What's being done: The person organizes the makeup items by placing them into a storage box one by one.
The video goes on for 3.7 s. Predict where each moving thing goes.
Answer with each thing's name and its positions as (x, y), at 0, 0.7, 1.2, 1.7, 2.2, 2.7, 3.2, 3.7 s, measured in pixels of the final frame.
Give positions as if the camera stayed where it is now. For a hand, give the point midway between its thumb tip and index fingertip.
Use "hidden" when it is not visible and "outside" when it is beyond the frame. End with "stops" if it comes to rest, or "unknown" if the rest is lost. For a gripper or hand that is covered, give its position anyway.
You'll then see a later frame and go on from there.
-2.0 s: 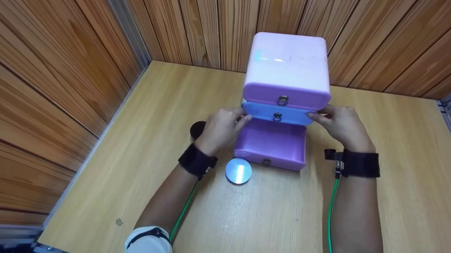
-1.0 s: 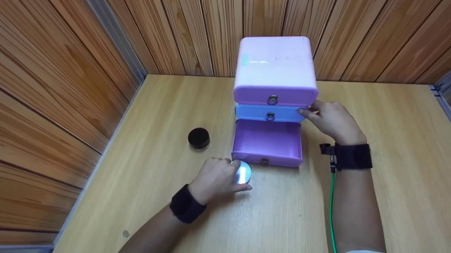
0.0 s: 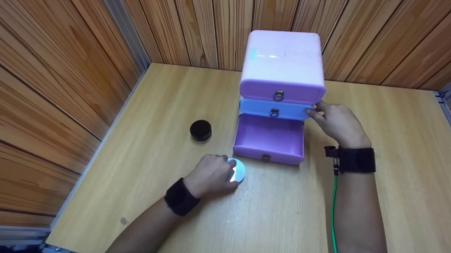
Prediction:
round shiny silver-blue compact: (234, 171) (232, 140) (243, 130) (251, 132) (254, 136) (253, 140) stops
left hand: (237, 176) (235, 144) (248, 134) (255, 134) (258, 137) (257, 143) (255, 142) (255, 137)

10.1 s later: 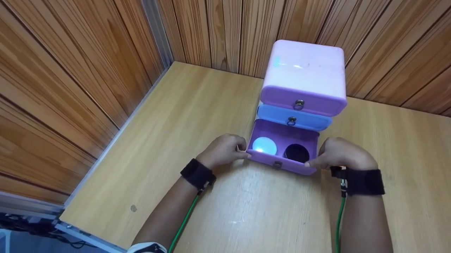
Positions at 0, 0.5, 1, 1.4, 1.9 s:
left hand: (250, 156) (252, 156) (254, 151) (255, 147) (256, 139)
right hand: (316, 168) (317, 171) (324, 163) (322, 159) (321, 155)

